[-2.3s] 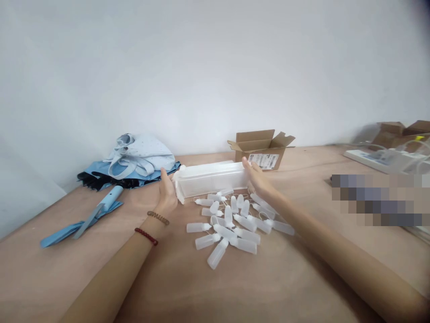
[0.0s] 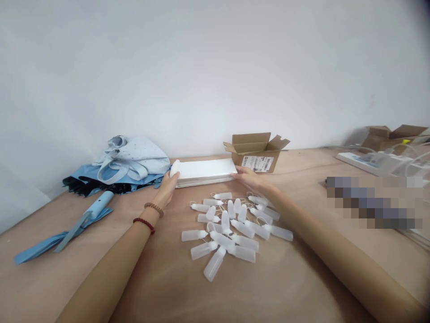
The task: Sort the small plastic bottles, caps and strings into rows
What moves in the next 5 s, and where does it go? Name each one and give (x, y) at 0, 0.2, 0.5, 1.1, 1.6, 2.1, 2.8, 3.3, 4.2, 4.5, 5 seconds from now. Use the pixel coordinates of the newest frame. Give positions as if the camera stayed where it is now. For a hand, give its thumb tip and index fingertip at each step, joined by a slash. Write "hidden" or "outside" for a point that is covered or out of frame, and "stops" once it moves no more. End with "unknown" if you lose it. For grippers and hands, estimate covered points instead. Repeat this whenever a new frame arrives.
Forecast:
open cardboard box with shipping label: (256, 155) (256, 155) (255, 154) (257, 161) (259, 161) (263, 160) stops
pile of small plastic bottles: (229, 228) (229, 228) (229, 228) (229, 228) (229, 228) (229, 228) (229, 228) (230, 222) (267, 201) (266, 203) (259, 203)
right hand: (229, 175)/(226, 170) (242, 163)/(239, 156) (257, 155)/(254, 153) (261, 156)/(255, 157) (259, 155)/(257, 149) (249, 159)/(253, 159) (249, 186)/(259, 189) (281, 260)/(258, 198) (281, 220)/(280, 182) (285, 217)/(281, 185) (269, 215)/(276, 197)

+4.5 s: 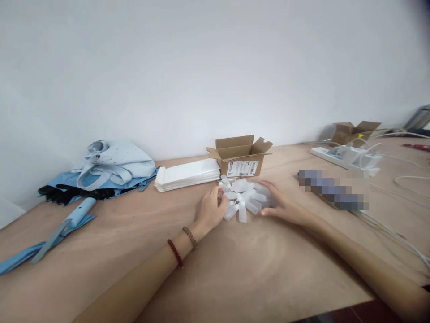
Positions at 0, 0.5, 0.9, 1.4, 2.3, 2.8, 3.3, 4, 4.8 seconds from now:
handful of small capped plastic bottles: hidden hidden hidden hidden (226, 189) (229, 189) (240, 177) (240, 179) (217, 215)
left hand: (225, 196)/(226, 188) (228, 198)/(229, 194) (227, 199)/(227, 197) (218, 204)/(215, 196) (222, 210)/(208, 188) (232, 203)/(229, 205) (239, 186)/(234, 191) (233, 189)/(235, 189) (224, 226)/(221, 215)
right hand: (259, 209)/(257, 180) (246, 208)/(253, 191) (256, 196)/(254, 192) (264, 190)/(261, 186) (230, 198)/(227, 193) (232, 195)/(230, 188) (237, 181)/(238, 176) (240, 179)/(242, 173) (215, 211)/(216, 203)

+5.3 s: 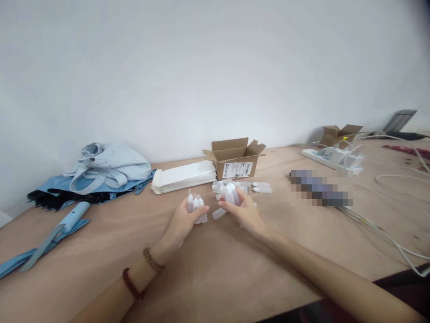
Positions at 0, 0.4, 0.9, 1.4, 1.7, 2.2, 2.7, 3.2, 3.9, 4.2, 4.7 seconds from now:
handful of small capped plastic bottles: (228, 195) (249, 177) (248, 177) (218, 199) (204, 199) (205, 208) (203, 209) (205, 209) (209, 203) (206, 208) (207, 210)
left hand: (209, 205)/(203, 201) (233, 179)/(226, 180) (231, 174)/(224, 176) (214, 187)/(218, 187) (201, 197)/(205, 190) (203, 213)/(208, 202) (198, 210)/(205, 198) (197, 208)/(204, 200) (202, 212)/(202, 205) (204, 218)/(204, 204) (201, 216)/(202, 217)
right hand: (221, 201)/(223, 195) (241, 180)/(244, 179) (240, 180)/(242, 179) (211, 205)/(213, 191) (196, 211)/(198, 191) (204, 218)/(199, 208) (196, 226)/(194, 214) (200, 224)/(199, 215) (201, 218)/(201, 204) (199, 226)/(199, 204) (201, 225)/(199, 205)

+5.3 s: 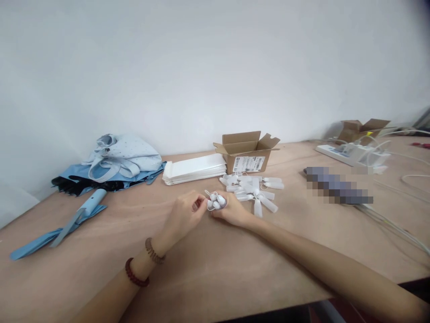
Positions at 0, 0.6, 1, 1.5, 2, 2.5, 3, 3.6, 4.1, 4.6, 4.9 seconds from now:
handful of small capped plastic bottles: (217, 202) (216, 201) (214, 201) (214, 202) (215, 203) (215, 202) (210, 211) (212, 203) stops
left hand: (206, 202)/(206, 206) (210, 200)/(212, 204) (204, 192)/(206, 196) (203, 194)/(204, 201) (209, 203)/(211, 205) (206, 197)/(206, 203) (209, 205)/(205, 211) (197, 192)/(195, 199) (205, 207)/(209, 201) (203, 206)/(208, 203) (203, 205)/(203, 208)

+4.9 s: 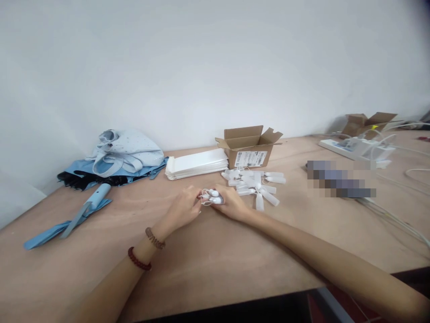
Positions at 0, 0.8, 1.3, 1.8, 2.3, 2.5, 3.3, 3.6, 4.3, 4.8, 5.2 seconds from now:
left hand: (205, 198)/(205, 201) (209, 199)/(211, 198) (206, 194)/(202, 206) (201, 189)/(198, 201) (205, 193)/(205, 192) (209, 199)/(207, 198) (206, 198)/(207, 198) (206, 196)/(206, 200) (207, 197)/(207, 197) (207, 197)/(206, 201) (207, 194)/(204, 203)
right hand: (212, 202)/(209, 197) (211, 202)/(210, 198) (212, 204)/(209, 198) (212, 204)/(208, 197) (212, 210)/(204, 196) (212, 211)/(203, 195) (212, 211)/(207, 188) (212, 212)/(207, 186) (212, 212)/(207, 189) stops

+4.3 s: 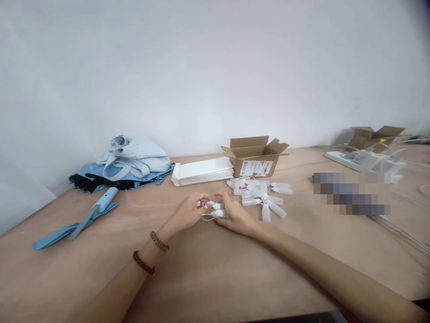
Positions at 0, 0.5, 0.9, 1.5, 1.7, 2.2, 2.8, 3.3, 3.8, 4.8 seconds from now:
left hand: (214, 205)/(214, 205) (214, 205)/(212, 209) (214, 202)/(210, 210) (214, 198)/(209, 210) (216, 202)/(212, 208) (215, 201)/(211, 208) (203, 191)/(204, 197) (219, 209)/(216, 206) (220, 211)/(222, 204) (216, 203)/(214, 208)
right hand: (218, 220)/(214, 197) (218, 221)/(213, 198) (219, 220)/(213, 197) (219, 221)/(213, 197) (221, 221)/(214, 198) (221, 222)/(214, 200) (221, 221)/(215, 204) (223, 219)/(217, 202) (225, 216)/(218, 203) (226, 210)/(220, 204)

